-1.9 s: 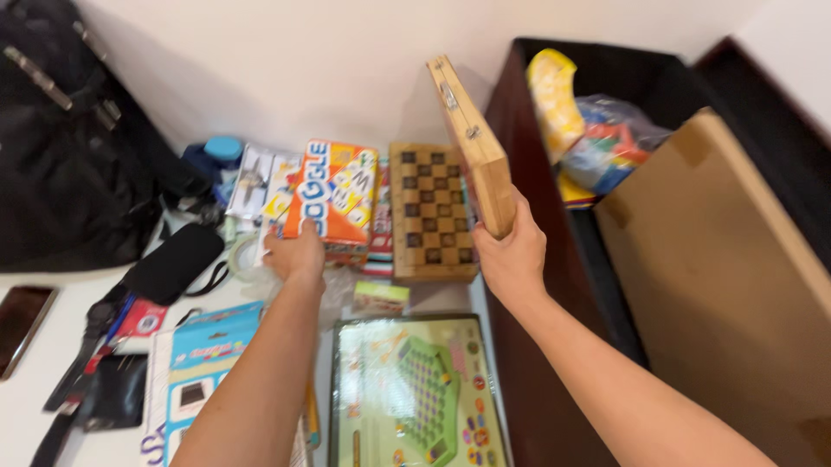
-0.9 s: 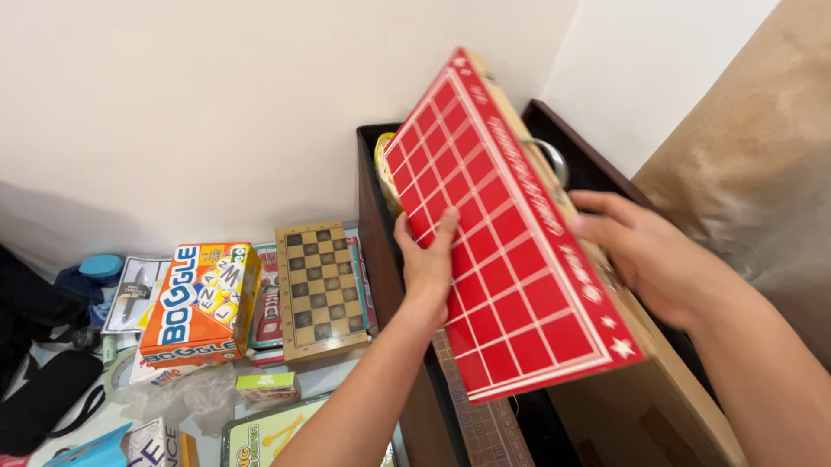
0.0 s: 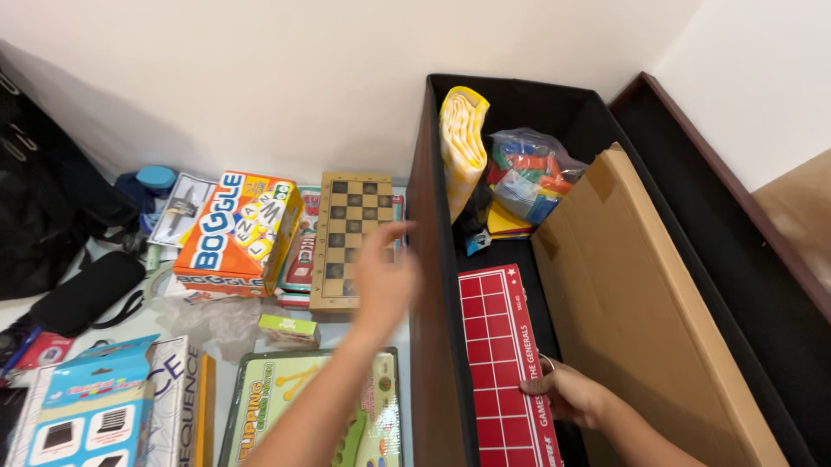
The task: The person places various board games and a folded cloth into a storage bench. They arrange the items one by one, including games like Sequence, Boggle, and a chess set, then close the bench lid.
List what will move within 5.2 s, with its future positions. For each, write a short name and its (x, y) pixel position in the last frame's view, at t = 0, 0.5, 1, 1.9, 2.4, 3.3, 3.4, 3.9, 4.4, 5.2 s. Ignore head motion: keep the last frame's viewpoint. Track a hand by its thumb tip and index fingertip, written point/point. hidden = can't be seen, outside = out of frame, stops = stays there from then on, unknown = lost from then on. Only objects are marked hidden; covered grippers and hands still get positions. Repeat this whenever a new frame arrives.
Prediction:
red wooden Game of the Generals case: (500, 370) (503, 394) (493, 400) (518, 378) stops
wooden folding chess board: (351, 239) (361, 242) (356, 235) (367, 121) (567, 250) (503, 399) stops
green flipping board game box: (318, 413) (318, 413) (318, 413) (318, 413) (318, 413) (318, 413) (318, 413) (318, 413) (295, 437) (281, 464)
left hand: (402, 257)/(407, 235) (361, 291)/(354, 297) (359, 276)/(362, 279) (370, 246)/(331, 213) (515, 343)/(507, 309) (456, 314)/(472, 302) (455, 315)/(472, 301) (346, 376)/(342, 355) (259, 406)/(223, 401) (240, 399)/(226, 392)
right hand: (520, 382)/(524, 367) (531, 411)/(531, 387) (538, 413)/(543, 380) (427, 103)/(430, 120) (604, 216)/(593, 209) (517, 401)/(510, 398) (516, 402)/(516, 401) (505, 348)/(522, 341) outside/(371, 431) (358, 444)/(376, 439)

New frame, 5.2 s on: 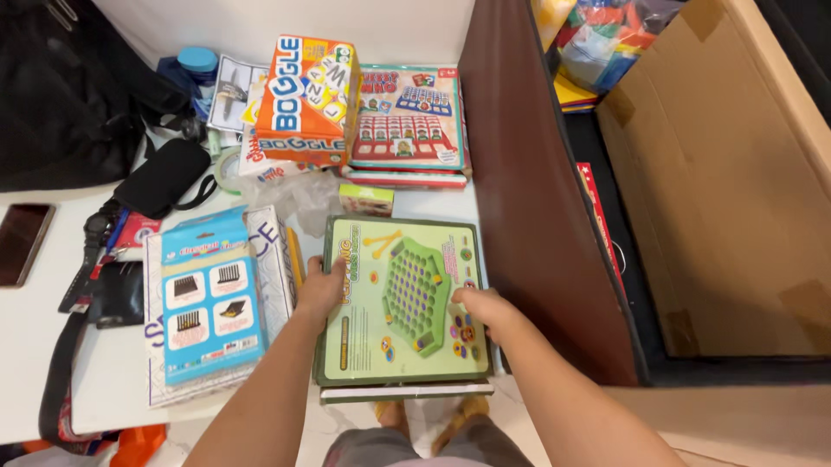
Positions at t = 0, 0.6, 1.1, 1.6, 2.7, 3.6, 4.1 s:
green flipping board game box: (405, 301) (413, 273) (358, 102) outside (725, 260) (716, 258) (716, 258)
red and teal Guess Who box: (406, 121) (406, 121) (406, 121) (406, 121) (406, 121) (425, 107) (425, 94)
left hand: (341, 264)/(322, 263) (313, 220)/(312, 219) (293, 79)/(319, 76) (554, 65)/(568, 75) (437, 178)/(434, 183) (425, 159)/(421, 170) (433, 148)/(437, 159)
right hand: (456, 299)/(466, 301) (477, 269)/(517, 237) (578, 176)/(606, 160) outside (771, 260)/(810, 243) (462, 233)/(479, 227) (451, 137)/(438, 147)

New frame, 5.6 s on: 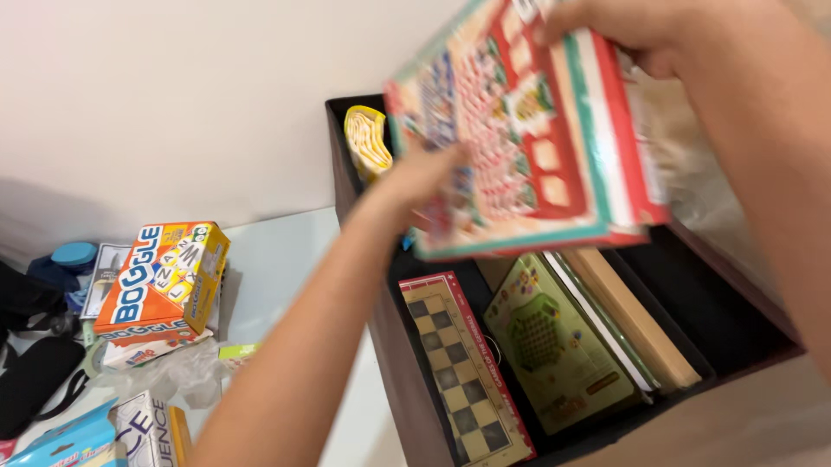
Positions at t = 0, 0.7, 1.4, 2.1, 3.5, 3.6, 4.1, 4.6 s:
red and teal Guess Who box: (513, 130) (560, 330) (557, 363) (570, 358) (469, 351) stops
light blue game box: hidden hidden hidden hidden outside outside (166, 456) (360, 241)
left hand: (467, 150)/(432, 139) (537, 317)/(545, 331) (531, 317)/(519, 315) (553, 273)/(521, 250) outside outside outside (274, 232)/(277, 214)
right hand: (543, 35)/(559, 38) (544, 281)/(560, 266) (538, 308)/(555, 284) (597, 311)/(595, 296) outside outside outside/(148, 432) (302, 237)/(316, 207)

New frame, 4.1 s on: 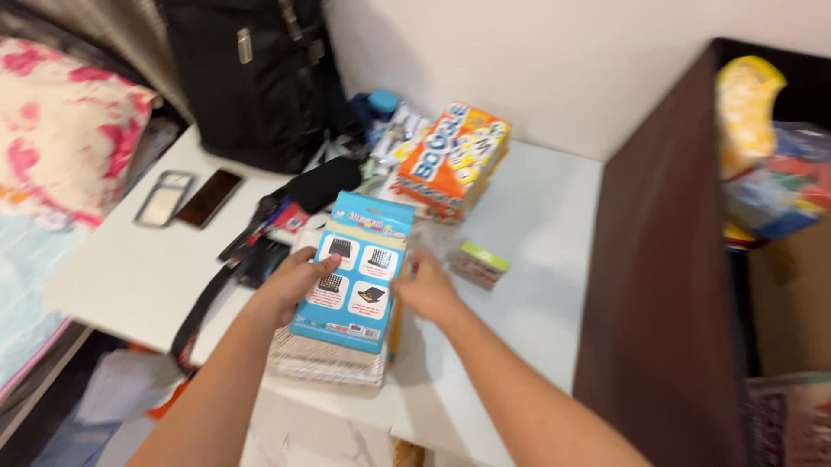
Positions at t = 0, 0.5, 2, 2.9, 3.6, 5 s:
light blue game box: (353, 272) (787, 192) (751, 465) hidden hidden outside
white Sequence game box: (331, 357) (331, 357) (331, 357) (349, 301) (351, 301) outside
left hand: (337, 257)/(325, 255) (716, 158)/(698, 137) outside (297, 306)/(275, 311) (301, 315)/(293, 344) outside
right hand: (391, 281)/(410, 261) (756, 181)/(754, 151) (703, 432)/(671, 382) (386, 316)/(400, 298) (393, 303)/(413, 301) outside

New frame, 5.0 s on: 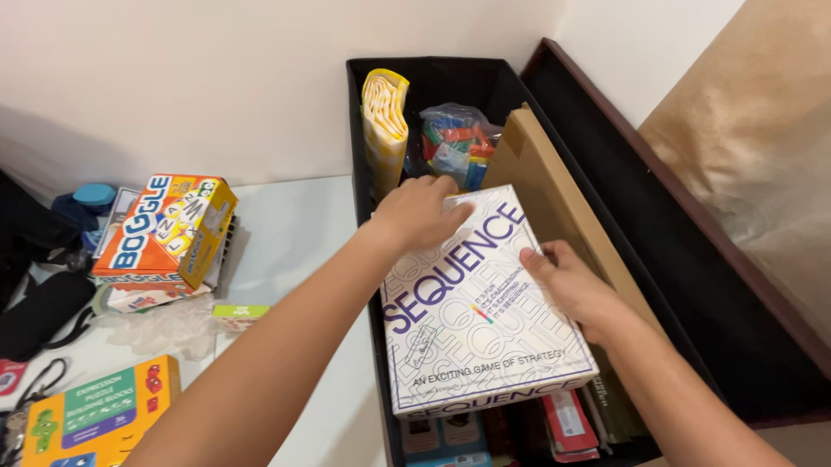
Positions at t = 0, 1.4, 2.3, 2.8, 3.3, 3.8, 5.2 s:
white Sequence game box: (478, 298) (453, 364) stops
orange expression puzzle box: (97, 418) (97, 418) (114, 435) (90, 441) (167, 257) (517, 296) hidden
left hand: (466, 208)/(448, 193) (415, 212)/(412, 211) (85, 452)/(58, 458) outside (61, 220)/(84, 202) (452, 231)/(456, 233) (144, 215)/(120, 210)
right hand: (525, 256)/(532, 261) (449, 259)/(454, 245) (178, 410)/(197, 400) (166, 412)/(181, 390) (298, 225)/(300, 197) (585, 304)/(589, 278) (248, 205)/(247, 209)

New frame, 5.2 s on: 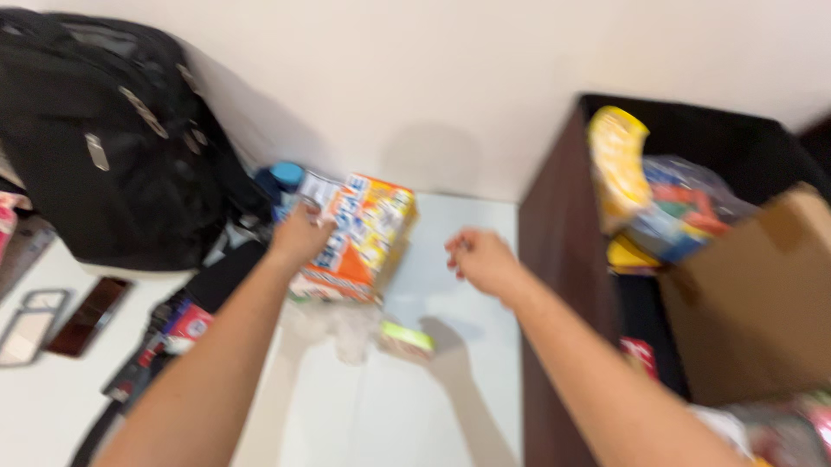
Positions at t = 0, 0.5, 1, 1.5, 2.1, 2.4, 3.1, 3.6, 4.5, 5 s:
white Gobble game box: (325, 293) (342, 271) (358, 249) (364, 240) (441, 191) (552, 202) outside outside hidden hidden
orange Boggle box: (360, 236) (362, 227) (316, 199) (308, 236) (312, 267) (296, 252) (296, 252) (296, 252) (328, 267) (332, 253)
left hand: (335, 224)/(313, 211) (335, 228)/(348, 247) (282, 213)/(303, 224) (274, 244)/(290, 260) (295, 273)/(274, 280) (416, 156)/(412, 155) (731, 403)/(733, 381) (701, 440)/(733, 423) (305, 292)/(313, 294) (289, 278)/(290, 284)
right hand: (453, 250)/(447, 250) (401, 255)/(391, 257) (382, 258)/(383, 265) (398, 251)/(409, 255) (497, 201)/(500, 204) (636, 222)/(616, 221) outside outside (413, 277)/(421, 275) (379, 264)/(390, 262)

